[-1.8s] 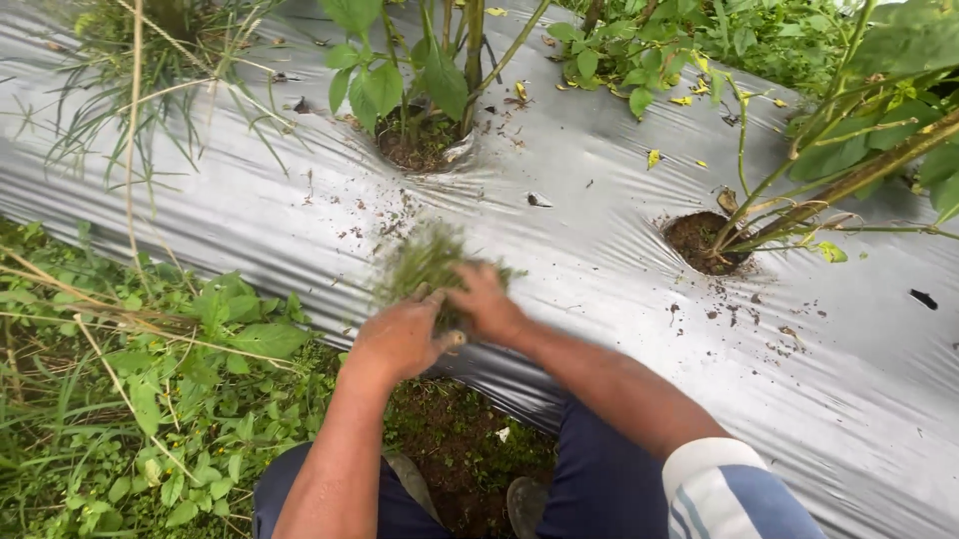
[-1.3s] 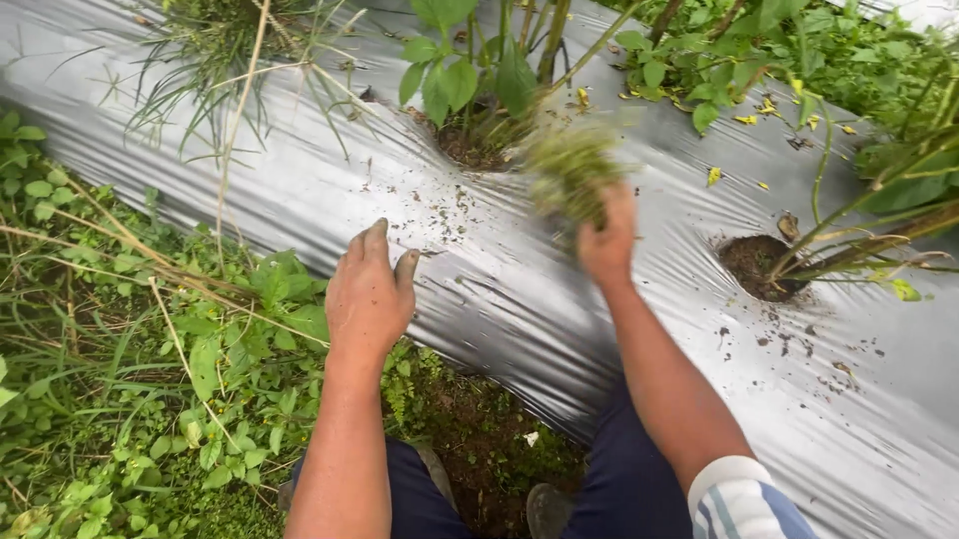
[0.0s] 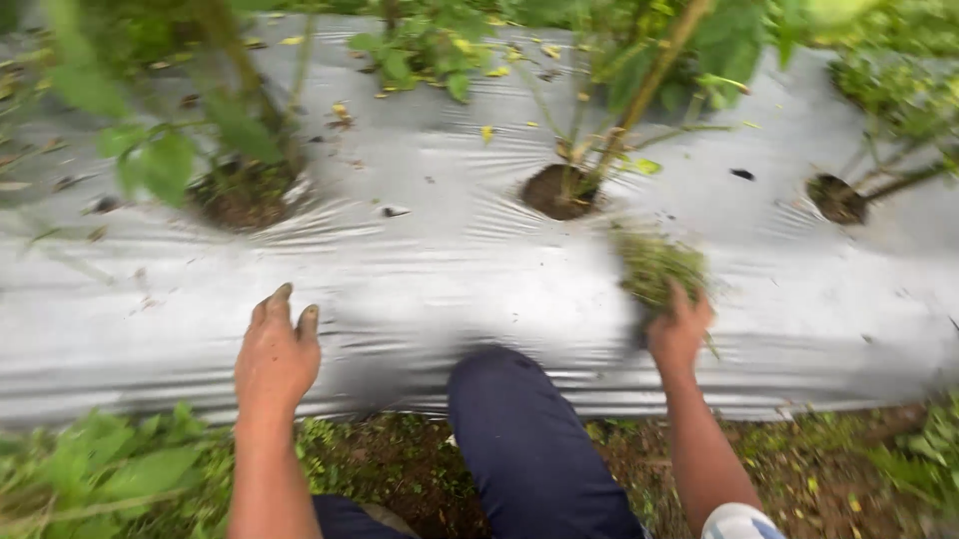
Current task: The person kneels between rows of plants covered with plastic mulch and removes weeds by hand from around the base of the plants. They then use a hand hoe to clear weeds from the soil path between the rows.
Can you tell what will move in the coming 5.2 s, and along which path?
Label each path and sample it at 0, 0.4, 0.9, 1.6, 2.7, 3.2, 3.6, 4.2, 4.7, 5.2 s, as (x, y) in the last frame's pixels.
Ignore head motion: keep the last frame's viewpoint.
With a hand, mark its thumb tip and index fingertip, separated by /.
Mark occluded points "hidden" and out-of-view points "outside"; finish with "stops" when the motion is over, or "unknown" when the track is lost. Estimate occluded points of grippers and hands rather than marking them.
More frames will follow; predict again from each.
clump of fine-leaved weeds: (656, 265) (760, 321) (813, 436) outside hidden hidden hidden hidden hidden hidden
left hand: (313, 310)/(286, 292) (456, 308)/(430, 277) (627, 384)/(612, 343) (647, 393)/(640, 358) (315, 313)/(269, 292) (312, 276)/(252, 256) (315, 274)/(252, 252) (320, 273)/(256, 252) (236, 220)/(209, 202) (211, 207)/(200, 189)
right hand: (666, 316)/(663, 281) (727, 364)/(765, 350) (769, 461)/(792, 462) (951, 469)/outside (326, 245)/(325, 229) (264, 214)/(278, 195) (273, 192)/(283, 195) (284, 209)/(296, 214) (275, 200)/(284, 194) (290, 184)/(292, 189)

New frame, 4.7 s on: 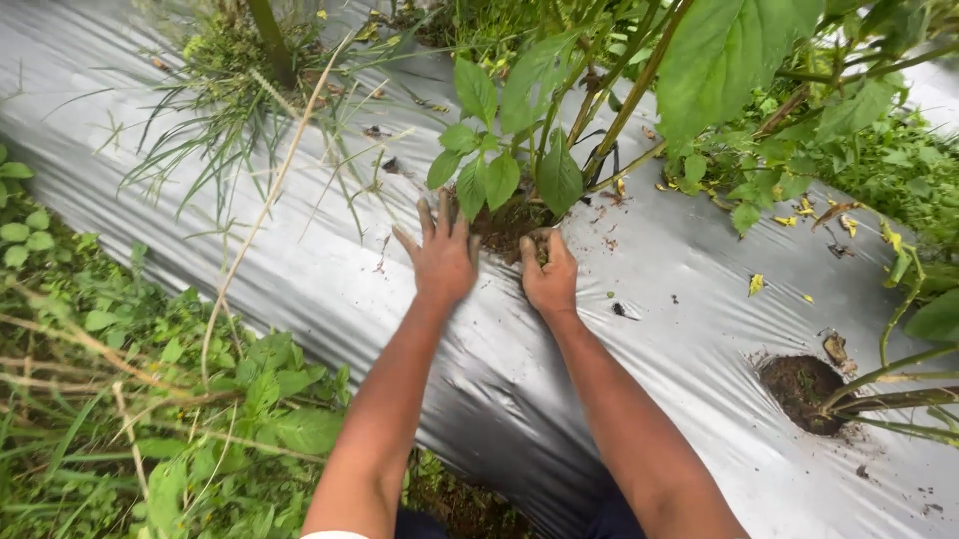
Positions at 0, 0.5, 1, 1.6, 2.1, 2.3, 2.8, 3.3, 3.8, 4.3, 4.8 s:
tall broad-leaved weed: (505, 130) (505, 130) (508, 136) (452, 145) (400, 194) (371, 221) (384, 263) (555, 332) (731, 526) outside outside
left hand: (480, 237)/(465, 207) (458, 208)/(457, 188) (502, 146)/(505, 144) (480, 177)/(469, 169) (454, 227)/(437, 220) (435, 253)/(421, 244) (433, 324)/(432, 306) (599, 411)/(598, 392) outside outside outside
right hand: (523, 239)/(531, 236) (543, 231)/(540, 235) (543, 232)/(536, 240) (541, 231)/(533, 235) (543, 242)/(544, 241) (538, 243)/(543, 241) (524, 266)/(532, 251) (590, 400)/(574, 381) outside outside outside

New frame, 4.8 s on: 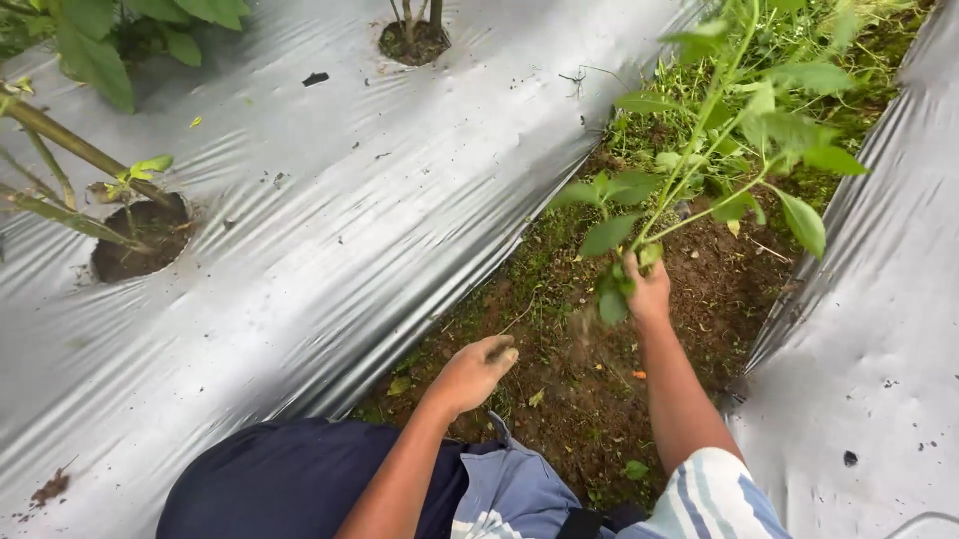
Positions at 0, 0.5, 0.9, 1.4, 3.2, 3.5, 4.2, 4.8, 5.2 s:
tall broad-leaved weed: (704, 157) (642, 214) hidden hidden hidden hidden hidden hidden hidden
left hand: (513, 350)/(509, 340) (498, 357)/(500, 356) (343, 351)/(355, 363) (129, 444)/(142, 438) unknown
right hand: (625, 257)/(637, 250) (493, 302)/(496, 297) (293, 318)/(303, 323) (78, 459)/(27, 429) outside outside outside outside outside

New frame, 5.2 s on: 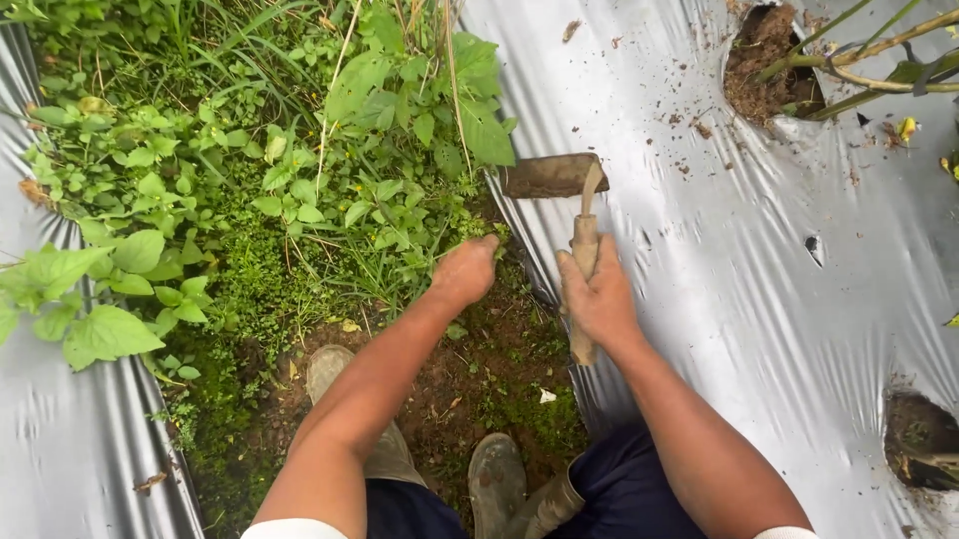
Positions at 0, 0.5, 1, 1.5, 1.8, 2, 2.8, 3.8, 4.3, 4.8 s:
hand hoe with wooden handle: (586, 228) (563, 248) (583, 215) (618, 211) (617, 210) (617, 211) (569, 216) (607, 169) (577, 151) (548, 112)
tuft of long dry grass stalks: (445, 60) (445, 60) (445, 60) (445, 60) (445, 60) (445, 60) (445, 60) (445, 60) (281, 83) (219, 35)
left hand: (489, 264)/(493, 263) (474, 265)/(474, 261) (454, 254)/(445, 241) (465, 244)/(467, 230) (500, 272)/(505, 258) (459, 253)/(465, 240) (433, 272)/(433, 250) (488, 205)/(491, 197) (430, 169)/(423, 150) (480, 202)/(497, 154)
right hand: (557, 255)/(564, 252) (547, 275)/(556, 273) (559, 250)/(568, 244) (583, 240)/(592, 239) (582, 241)/(591, 240) (581, 242)/(590, 241) (551, 248)/(561, 247) (578, 203)/(589, 204) (551, 198)/(567, 196) (546, 156)/(557, 155)

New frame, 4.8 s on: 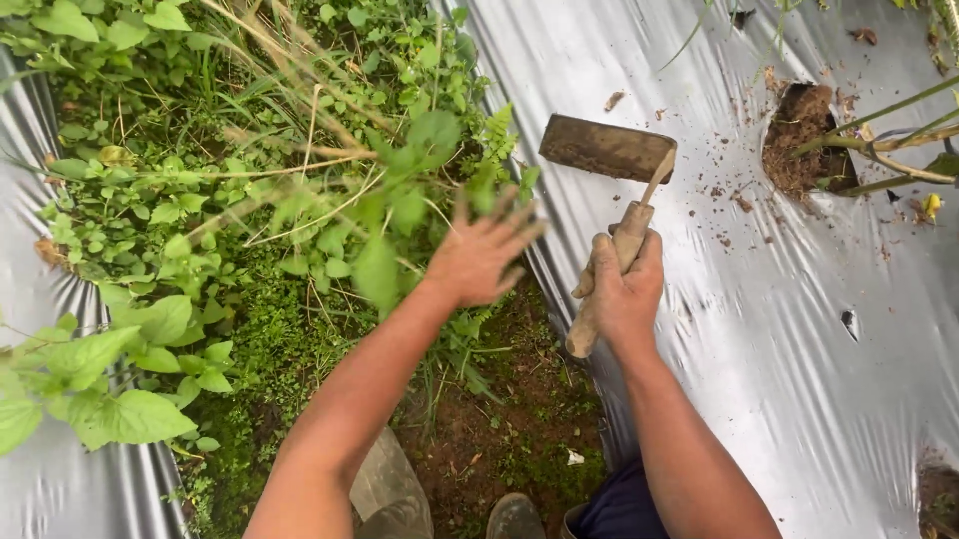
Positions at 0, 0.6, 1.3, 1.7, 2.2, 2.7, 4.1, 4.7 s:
hand hoe with wooden handle: (635, 220) (569, 238) (545, 235) (540, 248) (577, 223) (566, 243) (495, 190) (524, 158)
tuft of long dry grass stalks: (307, 165) (307, 165) (307, 165) (307, 165) (307, 165) (307, 165) (274, 257) (296, 294)
left hand: (522, 268)/(540, 220) (498, 246)/(483, 214) (481, 249)/(473, 234) (471, 257)/(466, 243) (457, 275)/(454, 258) (441, 281)/(440, 258) (448, 260)/(424, 193) (437, 280)/(415, 227)
right hand: (602, 236)/(611, 232) (548, 256)/(556, 251) (530, 248)/(538, 249) (528, 257)/(537, 259) (552, 250)/(558, 251) (544, 275)/(555, 253) (494, 234)/(505, 224) (500, 214)/(515, 201)

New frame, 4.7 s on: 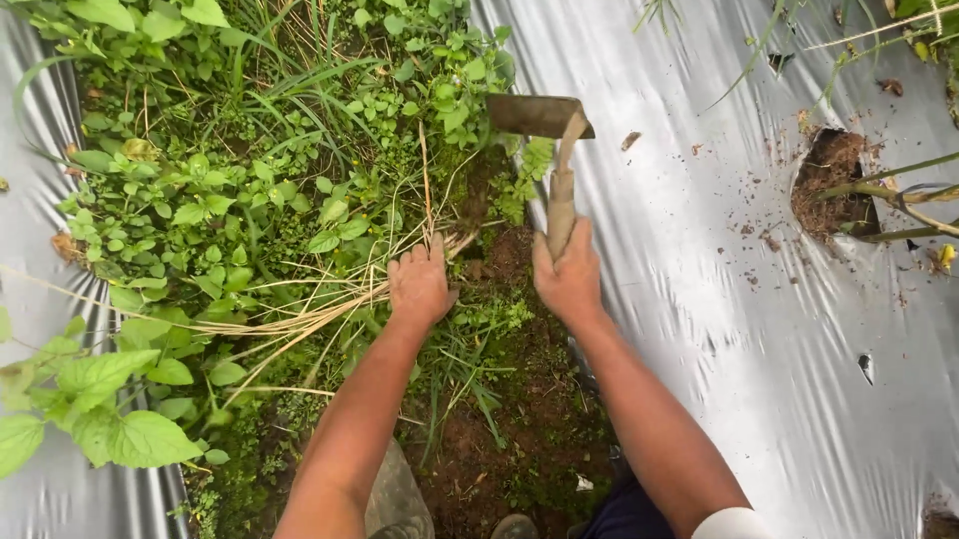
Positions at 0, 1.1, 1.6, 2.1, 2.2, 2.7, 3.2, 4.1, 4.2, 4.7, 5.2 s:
hand hoe with wooden handle: (562, 184) (671, 205) (650, 204) (603, 210) (577, 204) (522, 209) (519, 232) (542, 353) (559, 349) (553, 331) (595, 320)
tuft of long dry grass stalks: (322, 307) (326, 298) (326, 298) (329, 305) (328, 307) (323, 319) (320, 342) (322, 349) (335, 355) (330, 348) (316, 348)
small green fern sprig: (523, 180) (522, 175) (451, 229) (467, 203) (466, 209) hidden hidden hidden hidden hidden hidden
left hand: (456, 295)/(436, 241) (505, 209)/(504, 200) (442, 258)/(433, 245) (473, 242)/(455, 233) (470, 249)/(456, 246) (473, 293)/(462, 281) (470, 347)/(473, 327) (456, 382)/(476, 354) (467, 375)/(507, 341) (464, 372)/(475, 359) (441, 393)/(452, 383)
right hand: (534, 238)/(549, 225) (623, 265)/(632, 254) (610, 268)/(621, 256) (572, 267)/(585, 254) (557, 262)/(568, 248) (516, 262)/(528, 252) (514, 294)/(528, 284) (541, 397)/(556, 393) (548, 398)/(565, 394) (546, 376)/(557, 372) (571, 381)/(583, 373)

